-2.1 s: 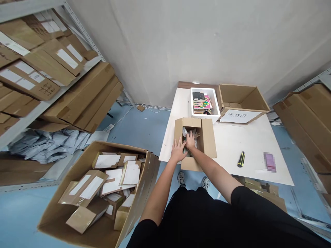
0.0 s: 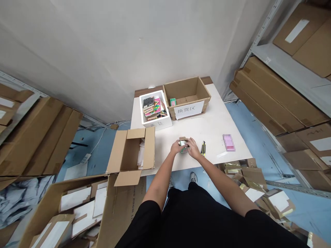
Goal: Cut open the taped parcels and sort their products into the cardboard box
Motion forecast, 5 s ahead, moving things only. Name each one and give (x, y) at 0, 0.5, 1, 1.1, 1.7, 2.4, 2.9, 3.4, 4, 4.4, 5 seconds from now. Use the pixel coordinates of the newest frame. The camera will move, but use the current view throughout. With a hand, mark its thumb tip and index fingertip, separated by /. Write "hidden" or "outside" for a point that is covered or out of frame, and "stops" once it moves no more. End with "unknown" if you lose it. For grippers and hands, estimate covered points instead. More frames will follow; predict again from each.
green and white product carton: (183, 145) (183, 145) (183, 146) (182, 146) (182, 150) (185, 153) (185, 153) (185, 153) (184, 147) stops
pale bottle with silver cap: hidden (184, 145) (183, 144) (183, 144) (184, 133) (179, 130) (182, 126) (183, 127) (183, 135) (181, 140) (183, 141)
left hand: (184, 146)/(181, 141) (181, 147)/(180, 139) (184, 152)/(181, 141) (183, 152)/(181, 141) (185, 145)/(175, 128) (185, 124)/(163, 107) (185, 122)/(165, 104) (186, 121)/(171, 105) (183, 135)/(177, 125) (180, 140)/(174, 132) (184, 144)/(181, 134)
right hand: (188, 149)/(184, 145) (187, 148)/(186, 142) (183, 147)/(184, 143) (183, 148)/(184, 144) (184, 129)/(189, 122) (181, 143)/(186, 118) (180, 141)/(192, 116) (182, 140)/(193, 116) (186, 146)/(186, 143) (187, 143)/(188, 149) (187, 143)/(188, 148)

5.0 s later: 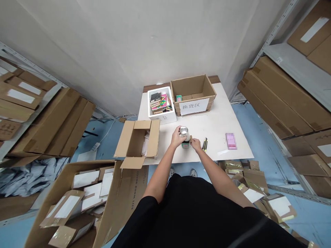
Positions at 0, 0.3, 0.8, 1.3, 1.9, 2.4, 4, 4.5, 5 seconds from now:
green and white product carton: (186, 143) (185, 142) (185, 142) (183, 140) (187, 142) (187, 140) (180, 96) (188, 98) (188, 98)
left hand: (186, 137)/(183, 127) (184, 139)/(181, 129) (187, 144)/(184, 137) (182, 142)/(182, 136) (184, 144)/(184, 140) (184, 140)/(185, 137) (167, 90)/(160, 83) (144, 119)/(139, 110) (140, 167)/(139, 157)
right hand: (189, 137)/(189, 143) (189, 138)/(189, 143) (188, 139)/(188, 143) (185, 144)/(186, 140) (187, 143)/(187, 140) (188, 140)/(187, 138) (184, 89)/(186, 81) (151, 118)/(148, 108) (145, 163)/(146, 154)

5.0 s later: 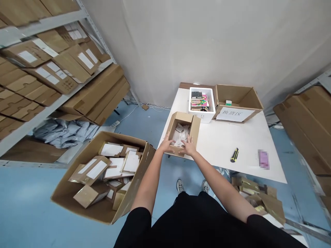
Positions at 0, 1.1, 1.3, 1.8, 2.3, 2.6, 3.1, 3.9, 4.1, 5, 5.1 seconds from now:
open cardboard shipping box with packing paper: (182, 135) outside outside outside outside outside hidden hidden hidden hidden hidden
small taped parcel with white label: (92, 169) (92, 169) (92, 169) (92, 169) (92, 169) (92, 169) (92, 169) (98, 169) (101, 169) (93, 159) (100, 155)
left hand: (174, 153)/(175, 144) (299, 221)/(301, 220) outside outside outside (244, 178)/(245, 165) (124, 187)/(118, 177) (93, 178)/(91, 175) (92, 181)/(91, 177) (85, 176)/(78, 169) (92, 171)/(86, 163)
right hand: (179, 151)/(181, 143) (322, 245)/(321, 243) outside outside outside (251, 180)/(256, 167) (136, 182)/(128, 171) (109, 162)/(102, 157) (110, 164)/(105, 159) (103, 162)/(99, 153) (111, 159)/(108, 149)

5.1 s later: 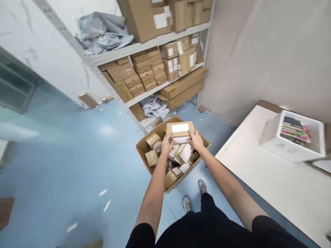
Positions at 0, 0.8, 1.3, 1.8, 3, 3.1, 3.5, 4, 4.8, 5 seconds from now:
small taped parcel with white label: (180, 132) (303, 174) (282, 180) (289, 174) (294, 181) (294, 181) (295, 183) (295, 182) (297, 183) (303, 183)
black and yellow utility knife: outside outside outside outside (330, 198) (319, 185) (301, 173) (302, 174) (316, 214) outside
left hand: (173, 141)/(172, 132) (282, 172)/(290, 165) (267, 181)/(270, 171) (287, 171)/(286, 158) (289, 186)/(290, 167) (289, 186)/(291, 168) (294, 189)/(293, 170) (289, 186)/(293, 170) (291, 184)/(293, 169) (298, 185)/(293, 168)
right hand: (188, 139)/(189, 130) (304, 190)/(315, 184) (288, 196)/(294, 189) (303, 183)/(299, 188) (324, 194)/(325, 192) (315, 182)/(315, 177) (299, 173)/(297, 172) (298, 178)/(298, 176) (305, 206)/(302, 204) (322, 206)/(324, 209)

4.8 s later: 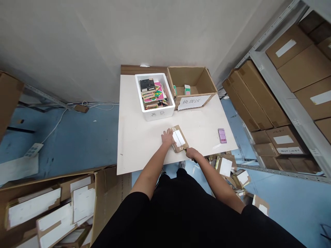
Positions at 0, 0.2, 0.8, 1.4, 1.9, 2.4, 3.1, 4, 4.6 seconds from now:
black and yellow utility knife: (190, 155) (196, 146) (193, 132) (195, 139) (201, 142) (192, 135) (194, 128) (199, 142) (195, 144)
left hand: (176, 143)/(173, 130) (179, 141)/(172, 129) (180, 142)/(175, 135) (182, 140)/(181, 133) (183, 141)/(182, 133) (177, 137)/(170, 132) (184, 145)/(183, 133) (187, 142)/(180, 134) (184, 137)/(179, 132)
right hand: (186, 154)/(185, 152) (191, 144)/(193, 143) (190, 129)/(191, 129) (191, 135)/(192, 137) (194, 140)/(196, 141) (186, 133)/(191, 132) (188, 135)/(193, 130) (194, 137)/(196, 140) (191, 140)/(194, 141)

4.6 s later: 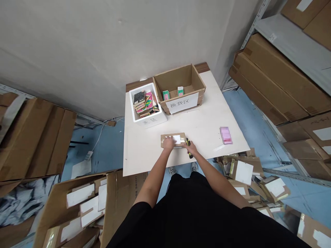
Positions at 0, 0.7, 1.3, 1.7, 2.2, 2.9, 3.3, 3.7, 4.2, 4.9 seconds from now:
small taped parcel with white label: (173, 141) (170, 142) (161, 142) (153, 145) (157, 144) (157, 145) (157, 145) (157, 145) (155, 145) (158, 144)
black and yellow utility knife: (189, 147) (180, 140) (170, 147) (161, 147) (158, 141) (159, 140) (158, 139) (157, 141) (160, 147) (171, 159)
left hand: (176, 141)/(172, 136) (170, 146)/(162, 141) (156, 149)/(156, 143) (149, 148)/(146, 142) (157, 153)/(153, 137) stops
right hand: (183, 144)/(187, 144) (177, 134)/(180, 137) (169, 140)/(169, 143) (159, 140)/(159, 142) (153, 138)/(154, 139) (153, 138)/(156, 138) (153, 137)/(155, 137) (156, 146)/(156, 143) (159, 153)/(159, 150) (168, 158)/(170, 159)

